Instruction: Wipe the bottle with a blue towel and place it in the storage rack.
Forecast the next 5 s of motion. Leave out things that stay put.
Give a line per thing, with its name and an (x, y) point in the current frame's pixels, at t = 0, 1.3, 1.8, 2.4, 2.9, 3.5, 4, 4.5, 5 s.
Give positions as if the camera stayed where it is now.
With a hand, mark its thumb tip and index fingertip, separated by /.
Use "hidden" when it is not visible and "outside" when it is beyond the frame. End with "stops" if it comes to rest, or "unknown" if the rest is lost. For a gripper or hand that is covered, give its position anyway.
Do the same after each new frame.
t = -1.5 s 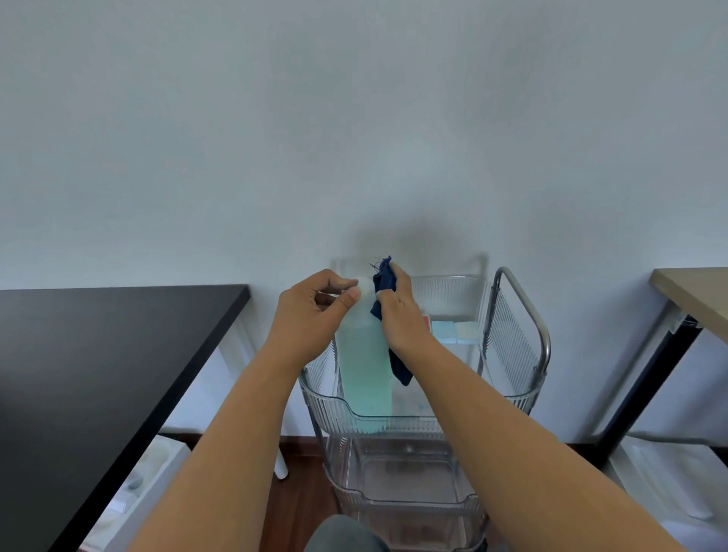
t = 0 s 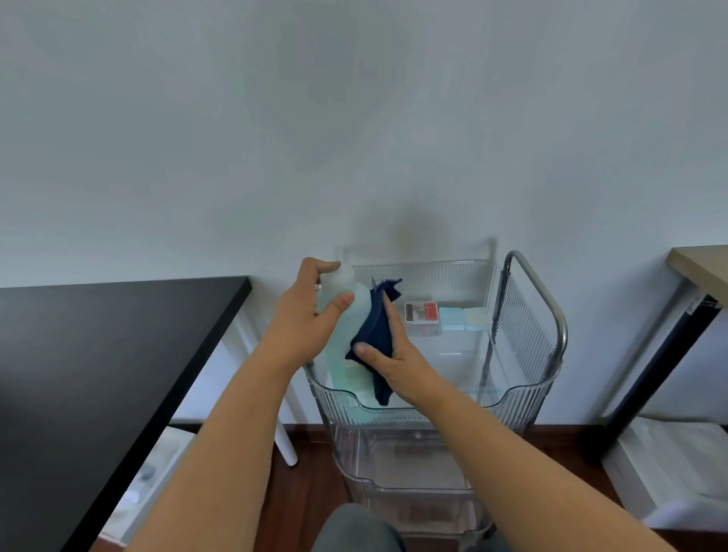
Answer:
translucent bottle of green liquid: (346, 339) (356, 339) (355, 336) (357, 331) (378, 267) (382, 254) (365, 253) (360, 256) (359, 265)
blue towel: (377, 336) (385, 317) (389, 359) (381, 348) (424, 332) (420, 314) (415, 301) (408, 300) (407, 314)
left hand: (350, 291)/(341, 270) (372, 275)/(336, 261) (358, 271)/(325, 259) (377, 302)/(320, 276) (373, 247)/(365, 224) (421, 259)/(380, 229) (403, 243)/(376, 231) (387, 263)/(381, 239) (373, 280)/(366, 239)
right hand: (349, 345)/(375, 290) (358, 327)/(391, 273) (365, 377)/(385, 317) (364, 359)/(393, 303) (401, 346)/(432, 279) (387, 346)/(433, 267) (397, 337)/(413, 255) (396, 338)/(404, 255) (397, 351)/(403, 267)

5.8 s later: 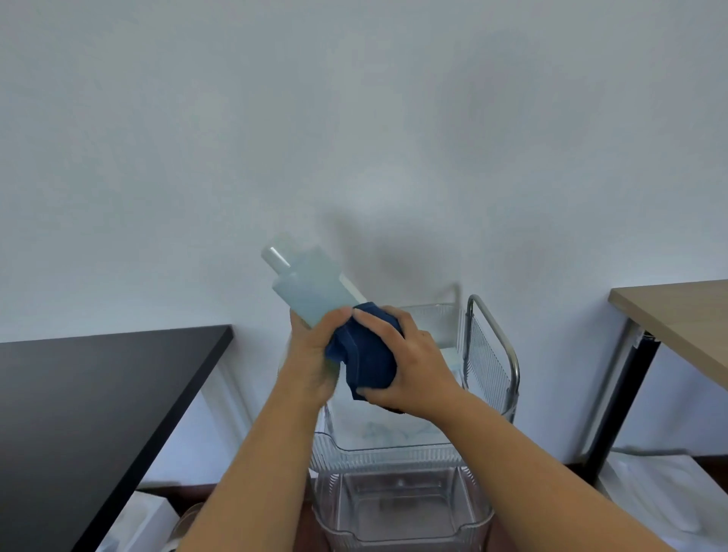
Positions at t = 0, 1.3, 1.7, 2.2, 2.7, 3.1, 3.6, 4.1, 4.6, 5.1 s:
translucent bottle of green liquid: (326, 299) (305, 263) (304, 276) (296, 283) (301, 278) (303, 289) (300, 283) (298, 282) (322, 274) (383, 325)
blue towel: (366, 349) (356, 330) (367, 344) (358, 347) (347, 356) (342, 367) (329, 371) (340, 378) (368, 360) (438, 339)
left hand: (355, 310)/(350, 292) (338, 271)/(333, 263) (339, 312)/(341, 284) (347, 297)/(332, 293) (337, 288)/(330, 280) (330, 292)/(336, 300) (325, 290)/(328, 289) (331, 295)/(326, 284) (355, 287)/(350, 278) (403, 338)/(376, 327)
right hand: (356, 387)/(358, 307) (354, 362)/(360, 286) (354, 389)/(380, 283) (347, 384)/(369, 288) (349, 393)/(351, 316) (347, 392)/(334, 344) (362, 377)/(315, 352) (354, 391)/(322, 352) (401, 362)/(350, 341) (448, 337)/(446, 323)

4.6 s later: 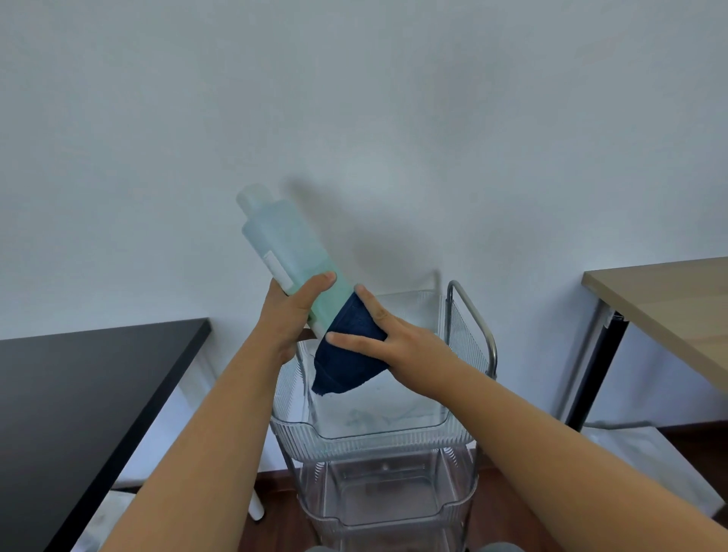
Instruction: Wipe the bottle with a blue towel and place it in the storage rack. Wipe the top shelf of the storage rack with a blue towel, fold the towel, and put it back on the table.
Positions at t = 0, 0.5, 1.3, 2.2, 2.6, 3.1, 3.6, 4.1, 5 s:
translucent bottle of green liquid: (298, 262) (364, 312) (407, 323) stops
blue towel: (348, 348) (418, 325) (432, 317) (344, 361) (325, 374) (352, 361) (355, 419) (349, 417) (428, 413)
left hand: (333, 275)/(328, 266) (384, 325)/(357, 315) (407, 330)/(392, 293) (330, 318)/(335, 322) (355, 336)/(348, 326) (329, 350)/(331, 346) (333, 401)/(337, 394) (275, 358)/(284, 323) (266, 378)/(281, 334)
right hand: (382, 349)/(329, 330) (427, 323)/(425, 308) (427, 310)/(425, 305) (356, 368)/(377, 321) (347, 353)/(342, 338) (387, 351)/(384, 341) (408, 405)/(390, 417) (336, 448)/(335, 412) (414, 417)/(414, 412)

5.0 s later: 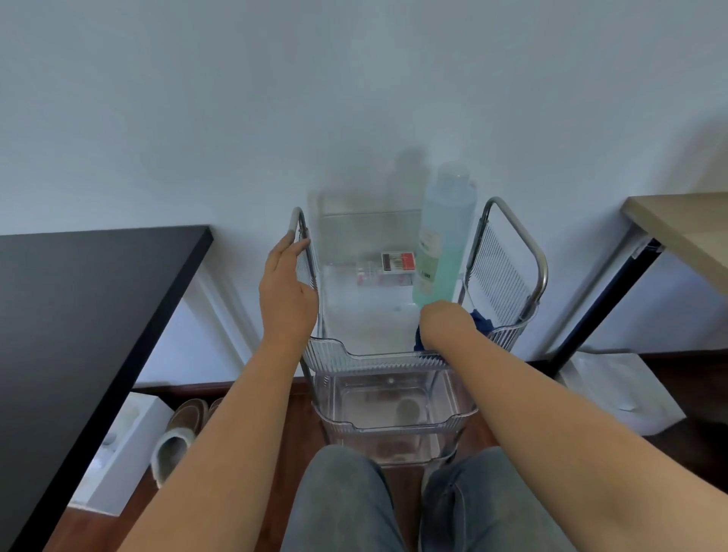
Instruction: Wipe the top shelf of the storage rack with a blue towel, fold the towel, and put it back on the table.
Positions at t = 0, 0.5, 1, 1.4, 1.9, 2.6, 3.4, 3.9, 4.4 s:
blue towel: (452, 333) (340, 348) (402, 329) (347, 321) (340, 342) (452, 337) (455, 344) (351, 353) (426, 348)
left hand: (289, 290)/(304, 243) (287, 292)/(304, 242) (289, 294)/(303, 242) (289, 297)/(307, 245) (290, 301)/(303, 244) stops
right hand: (438, 337)/(436, 332) (350, 341)/(343, 343) (403, 332)/(406, 324) (340, 328)/(343, 336) (342, 337)/(324, 349) (449, 335)/(454, 330) (431, 346)/(432, 349) (355, 346)/(359, 340) (426, 335)/(426, 333)

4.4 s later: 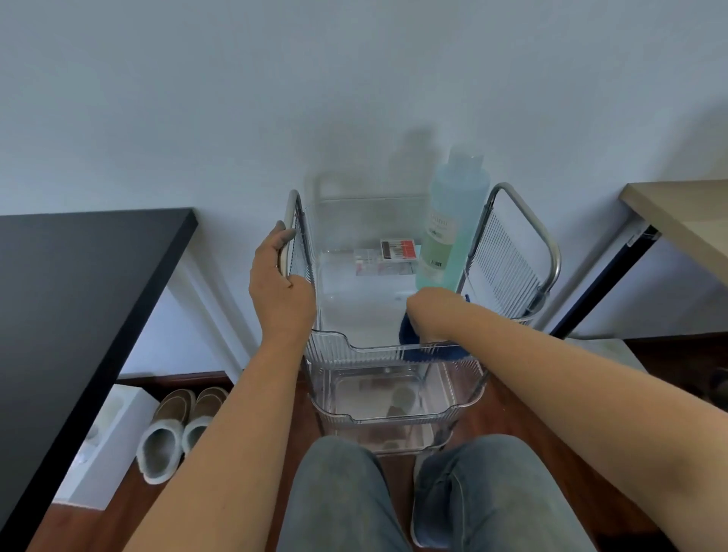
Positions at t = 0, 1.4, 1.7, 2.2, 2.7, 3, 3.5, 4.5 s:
blue towel: (425, 338) (343, 342) (373, 332) (377, 306) (346, 311) (383, 305) (382, 314) (384, 319)
right hand: (426, 325)/(425, 323) (349, 336)/(329, 335) (402, 330)/(400, 345) (390, 313)/(381, 317) (341, 322)/(309, 318) (377, 320)/(373, 291) (365, 319)/(384, 285) (366, 308)/(392, 283)

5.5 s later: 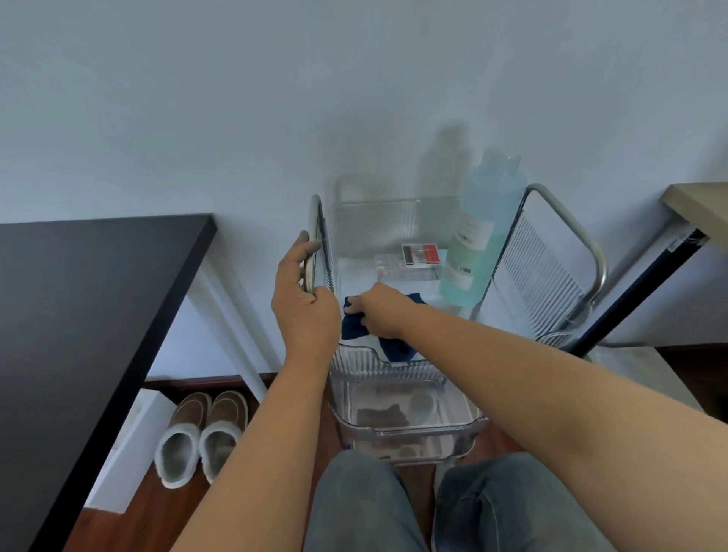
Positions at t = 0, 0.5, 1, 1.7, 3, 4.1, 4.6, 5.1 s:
blue towel: (380, 326) (408, 359) (475, 353) (455, 286) (489, 392) outside outside outside
left hand: (313, 305)/(318, 244) (314, 304)/(319, 243) (311, 303)/(317, 242) (446, 279)/(435, 257) (440, 370)/(430, 359) outside outside outside
right hand: (368, 317)/(356, 315) (399, 349)/(388, 360) (461, 343)/(459, 345) (484, 263)/(462, 246) (534, 341)/(544, 332) outside outside outside

